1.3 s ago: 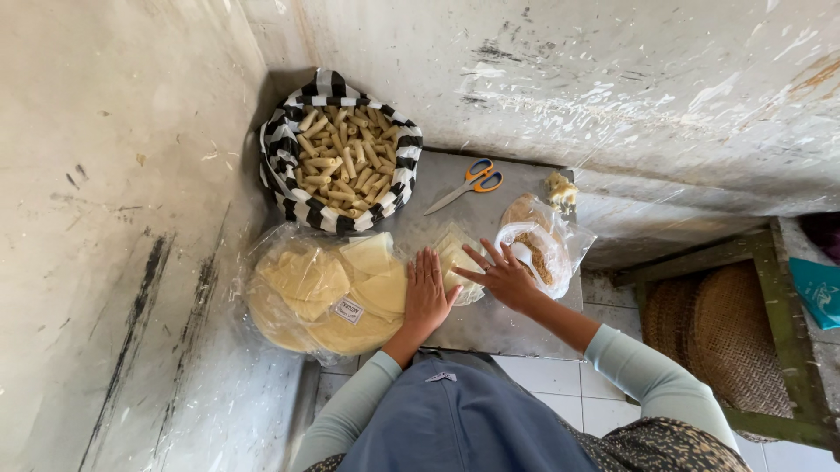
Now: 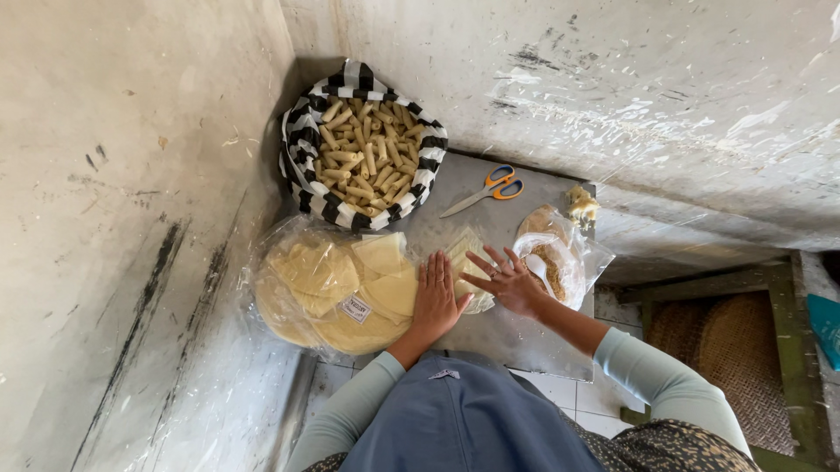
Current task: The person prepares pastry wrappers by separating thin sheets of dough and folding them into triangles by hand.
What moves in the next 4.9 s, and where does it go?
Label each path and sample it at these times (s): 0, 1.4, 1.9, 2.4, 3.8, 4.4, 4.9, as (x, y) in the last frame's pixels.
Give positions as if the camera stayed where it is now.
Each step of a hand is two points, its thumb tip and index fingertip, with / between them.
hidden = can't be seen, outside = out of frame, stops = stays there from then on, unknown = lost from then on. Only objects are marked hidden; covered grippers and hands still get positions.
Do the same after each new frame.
right hand: (496, 284)/(460, 276) (502, 267)/(462, 248) (499, 238)/(454, 239) (498, 267)/(459, 262) (502, 284)/(469, 265) (511, 262)/(479, 233) (497, 250)/(456, 238)

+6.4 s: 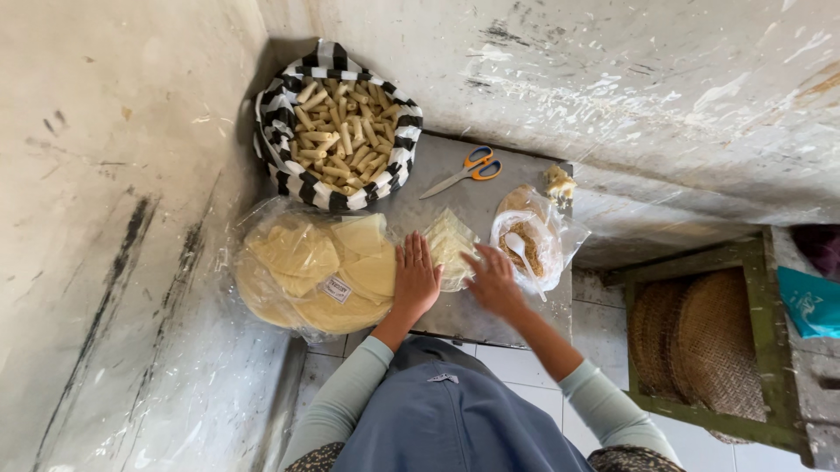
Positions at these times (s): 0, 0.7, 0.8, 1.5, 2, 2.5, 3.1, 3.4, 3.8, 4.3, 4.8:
thin triangular pastry wrapper: hidden (362, 233) (361, 229) (443, 266) (442, 266) (451, 288) (442, 288) stops
thin triangular pastry wrapper: hidden hidden hidden (362, 233) (362, 233) (362, 233) (362, 233) (364, 224) (366, 221) (378, 205) (396, 226)
left hand: (441, 265)/(421, 237) (407, 246)/(405, 231) (388, 242)/(383, 235) (439, 287)/(421, 276) (438, 277)/(428, 275) (440, 297)/(429, 279) (365, 252)/(361, 244) (363, 254)/(357, 252) (375, 249)/(360, 253) (376, 241)/(364, 241) (391, 236)/(385, 228)
right hand: (467, 279)/(464, 254) (480, 300)/(484, 293) (478, 293)/(487, 289) (448, 271)/(467, 261) (455, 267)/(465, 253) (473, 288)/(482, 273) (415, 248)/(413, 240) (385, 231)/(383, 227) (396, 216)/(394, 210) (397, 203)/(402, 199) (407, 228)/(409, 203)

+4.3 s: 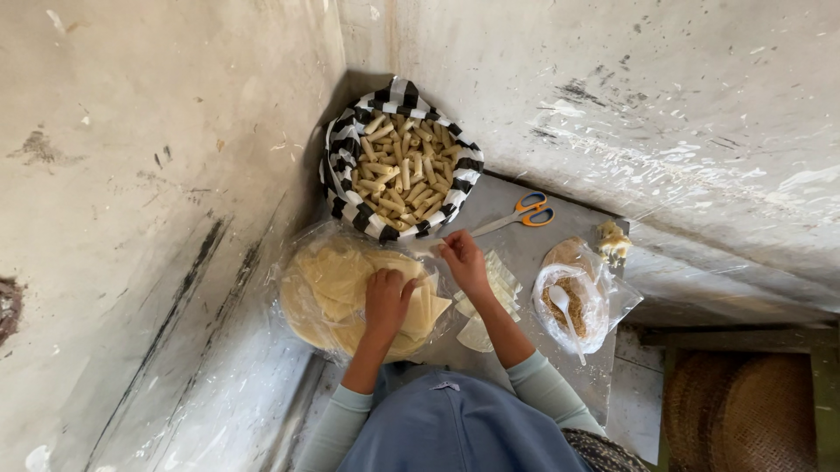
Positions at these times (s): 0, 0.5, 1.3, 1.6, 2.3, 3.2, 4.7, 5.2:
thin triangular pastry wrapper: (474, 336) (474, 336) (474, 336) (474, 336) (474, 336) (469, 347) (489, 346) (483, 328)
thin triangular pastry wrapper: (423, 248) (441, 277) (478, 310) (475, 323) (462, 372) (465, 377) (451, 407) (460, 397)
thin pale pastry sheet: hidden (424, 285) (401, 316) (401, 308) (396, 315) (396, 315) hidden hidden
left hand: (414, 283)/(402, 280) (431, 283)/(426, 272) (399, 339)/(397, 304) (414, 321)/(400, 295) (459, 355)/(450, 342) (458, 354)/(454, 350) (484, 341)/(483, 329) (464, 343)/(457, 332)
right hand: (441, 247)/(446, 244) (451, 281)/(456, 254) (498, 315)/(491, 289) (489, 326)/(488, 318) (488, 348)/(465, 339) (481, 350)/(477, 332) (463, 410)/(458, 403) (472, 395)/(465, 387)

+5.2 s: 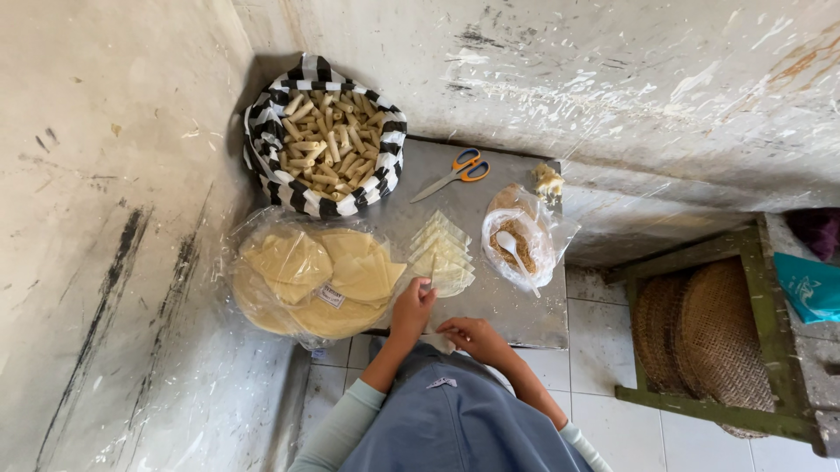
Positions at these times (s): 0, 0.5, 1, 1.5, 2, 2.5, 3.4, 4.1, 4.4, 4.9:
white plastic spoon: (514, 253) (514, 253) (514, 253) (514, 253) (512, 250) (518, 252) (521, 255) (462, 284) stops
thin triangular pastry wrapper: (437, 341) (443, 292) (445, 284) (447, 281) (448, 283) (436, 290) stops
left hand: (433, 293)/(426, 286) (450, 303)/(432, 293) (433, 286)/(425, 286) (439, 288)/(423, 280) (437, 288)/(427, 285) (420, 290)/(409, 279) (423, 294)/(412, 282) (420, 293)/(407, 274) stops
right hand: (447, 335)/(439, 329) (456, 287)/(461, 275) (454, 279)/(465, 265) (486, 275)/(495, 266) (529, 286)/(529, 275) (543, 276)/(542, 270) (553, 266)/(542, 263) (498, 285)/(485, 285) (483, 291)/(474, 286) (486, 297)/(478, 290)

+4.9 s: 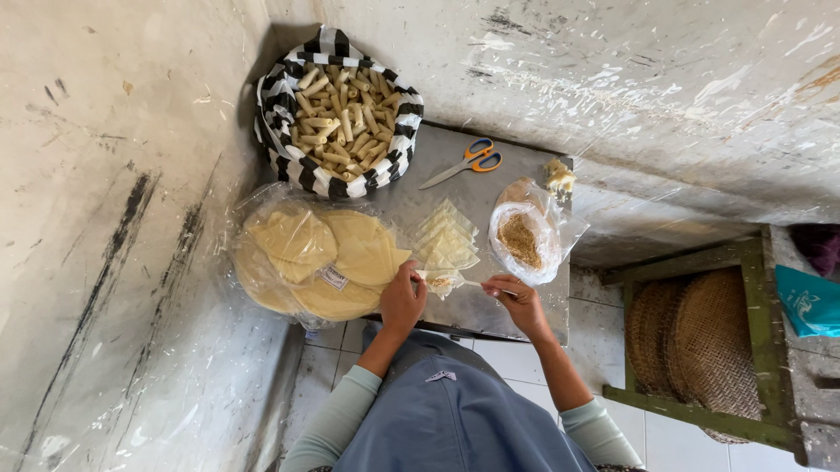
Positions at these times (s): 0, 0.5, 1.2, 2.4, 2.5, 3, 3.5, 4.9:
white plastic spoon: (466, 282) (522, 250) stops
left hand: (423, 281)/(414, 263) (432, 288)/(420, 266) (428, 293)/(432, 285) (432, 279)/(432, 275) (437, 279)/(433, 275) (438, 276)/(429, 274) (437, 278)/(429, 277) (436, 293)/(426, 293)
right hand: (493, 292)/(485, 285) (533, 271)/(533, 260) (460, 280)/(467, 276) (449, 284)/(446, 277) (447, 281)/(444, 275) (445, 275)/(447, 268) (447, 275)/(446, 270) (446, 291)/(443, 287)

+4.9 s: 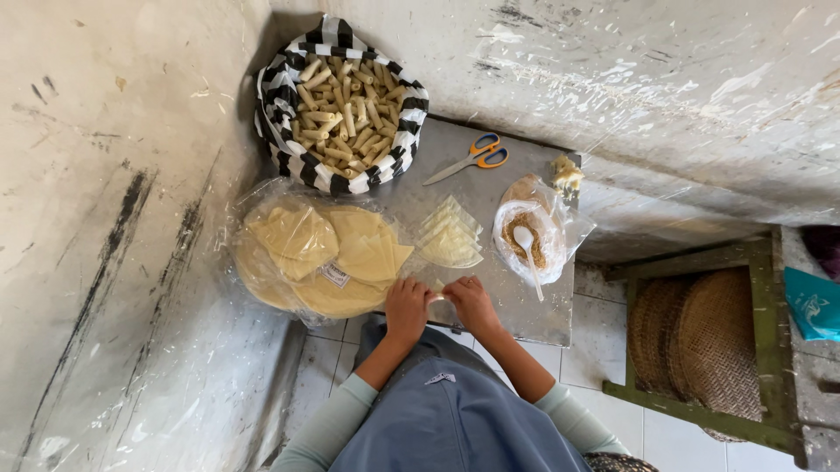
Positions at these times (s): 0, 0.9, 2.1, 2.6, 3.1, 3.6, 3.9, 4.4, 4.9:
white plastic spoon: (528, 250) (528, 250) (528, 250) (527, 253) (528, 241) (531, 230) (535, 237) (535, 240) (484, 274)
thin triangular pastry wrapper: (451, 253) (447, 253) (448, 244) (457, 279) (455, 278) (457, 277) stops
left hand: (437, 293)/(427, 292) (432, 268)/(432, 260) (435, 260)/(433, 255) (441, 288)/(433, 268) stops
right hand: (447, 291)/(444, 287) (469, 266)/(464, 255) (479, 260)/(476, 255) (540, 300)/(538, 270) (537, 260)/(537, 250) (548, 237)/(546, 235) (563, 242)/(555, 242) (570, 250)/(560, 249) (523, 280)/(512, 277)

